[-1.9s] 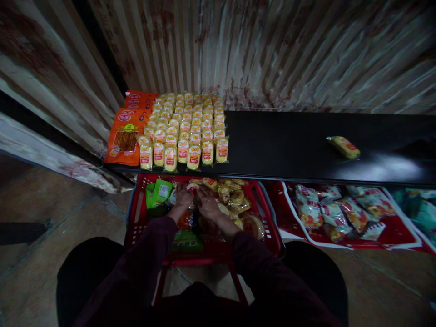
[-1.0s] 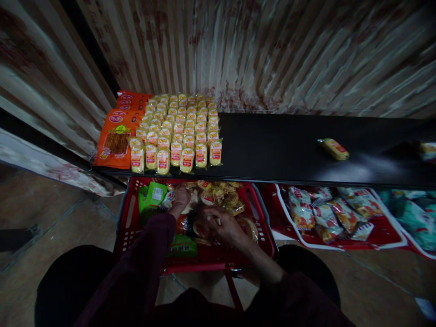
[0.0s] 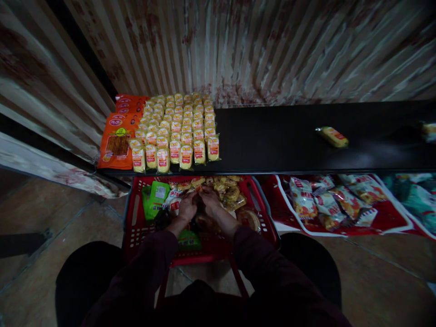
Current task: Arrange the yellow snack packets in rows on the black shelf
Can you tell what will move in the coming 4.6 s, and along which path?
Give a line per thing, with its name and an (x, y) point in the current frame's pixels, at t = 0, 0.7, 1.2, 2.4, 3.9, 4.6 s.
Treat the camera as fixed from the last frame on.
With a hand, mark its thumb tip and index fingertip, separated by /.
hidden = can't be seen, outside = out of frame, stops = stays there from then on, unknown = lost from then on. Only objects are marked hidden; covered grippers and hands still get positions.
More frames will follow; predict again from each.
yellow snack packet with red label: hidden (204, 200) (203, 195) (200, 196) (196, 195) (195, 200)
left hand: (192, 203)/(198, 193) (199, 208)/(197, 195) (202, 206)/(199, 190) (201, 207)/(198, 190) (202, 205)/(196, 192) (196, 205)/(197, 198)

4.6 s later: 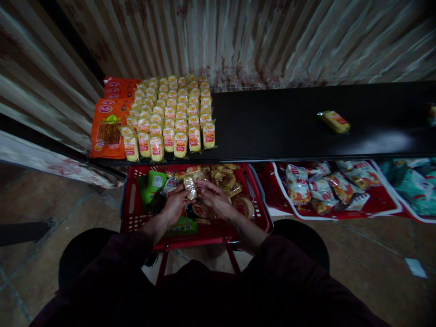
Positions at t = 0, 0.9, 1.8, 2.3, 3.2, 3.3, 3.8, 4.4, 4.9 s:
yellow snack packet with red label: (191, 188) (192, 188) (194, 186) (203, 186) (204, 185) (204, 187) (207, 178) (215, 177) (234, 158)
left hand: (192, 193)/(192, 186) (189, 191)/(189, 187) (194, 194)/(193, 184) (199, 195)/(199, 186) (197, 201)/(200, 186) (197, 201)/(200, 185) (199, 195)/(202, 178) (209, 198)/(211, 177) (226, 181)/(232, 156)
right hand: (201, 190)/(198, 183) (200, 192)/(196, 184) (200, 190)/(197, 184) (203, 191)/(198, 183) (204, 190)/(202, 183) (205, 190)/(202, 183) (209, 185)/(208, 174) (219, 186)/(218, 171) (237, 167)/(236, 153)

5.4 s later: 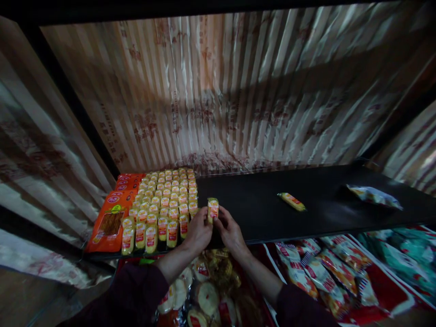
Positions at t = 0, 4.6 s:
yellow snack packet with red label: (213, 210) (197, 175)
left hand: (210, 223)/(215, 211) (218, 203)/(218, 198)
right hand: (215, 217)/(217, 206) (213, 206)/(210, 205)

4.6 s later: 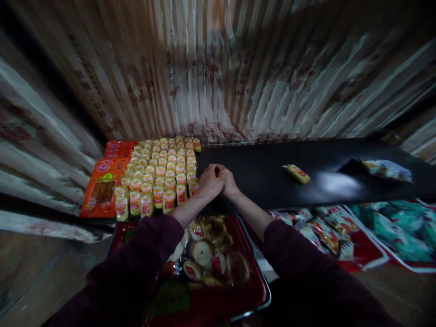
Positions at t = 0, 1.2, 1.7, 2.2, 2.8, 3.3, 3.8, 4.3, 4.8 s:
left hand: (220, 174)/(219, 169) (180, 228)/(180, 221) (171, 232)/(172, 225) (178, 243)/(180, 234) (185, 254)/(181, 231) (182, 252)/(179, 230) (180, 252)/(177, 229) (179, 253)/(175, 230) (179, 251)/(177, 236)
right hand: (213, 177)/(210, 175) (195, 250)/(189, 247) (175, 231)/(177, 230) (181, 241)/(180, 235) (189, 251)/(189, 238) (185, 252)/(185, 234) (184, 255)/(184, 232) (183, 254)/(182, 232) (186, 251)/(184, 237)

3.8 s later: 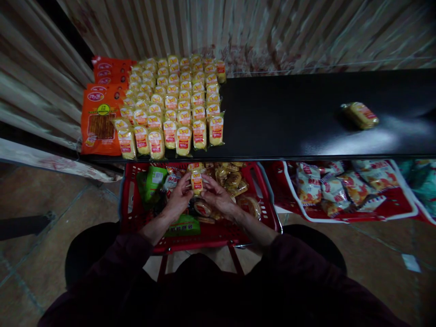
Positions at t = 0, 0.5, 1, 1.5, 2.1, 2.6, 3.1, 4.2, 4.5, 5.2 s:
yellow snack packet with red label: (197, 183) (195, 183) (196, 187) (194, 187) (191, 185) (191, 187) (191, 194) (191, 186) (194, 182) (198, 184)
left hand: (195, 193)/(192, 173) (194, 193)/(190, 174) (194, 191)/(191, 179) (196, 190)/(191, 179) (193, 190)/(190, 180) (191, 195)/(190, 182) (191, 189)/(191, 184) (192, 189)/(188, 182) (192, 188)/(191, 179) (196, 192)/(195, 180)
right hand: (200, 195)/(200, 175) (200, 194)/(198, 175) (203, 192)/(199, 180) (201, 193)/(197, 180) (202, 192)/(198, 183) stops

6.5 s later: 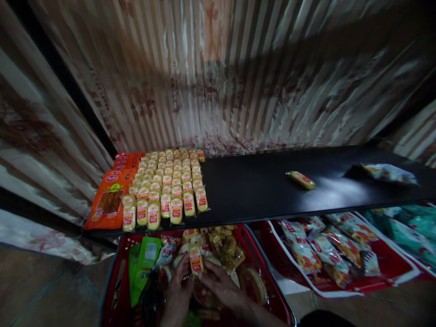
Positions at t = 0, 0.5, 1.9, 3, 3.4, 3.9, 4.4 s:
yellow snack packet with red label: (196, 261) (204, 256) (218, 235) (227, 188) (222, 172) (214, 162) (211, 157)
left hand: (195, 277)/(192, 255) (200, 275)/(195, 250) (214, 257)/(213, 232) (221, 203)/(221, 189) (225, 186)/(225, 178) (218, 169)/(219, 167) (214, 164)/(215, 164)
right hand: (199, 273)/(192, 269) (211, 272)/(200, 263) (224, 252)/(217, 234) (230, 196)/(227, 188) (224, 179)/(221, 174) (214, 168)/(213, 164) unknown

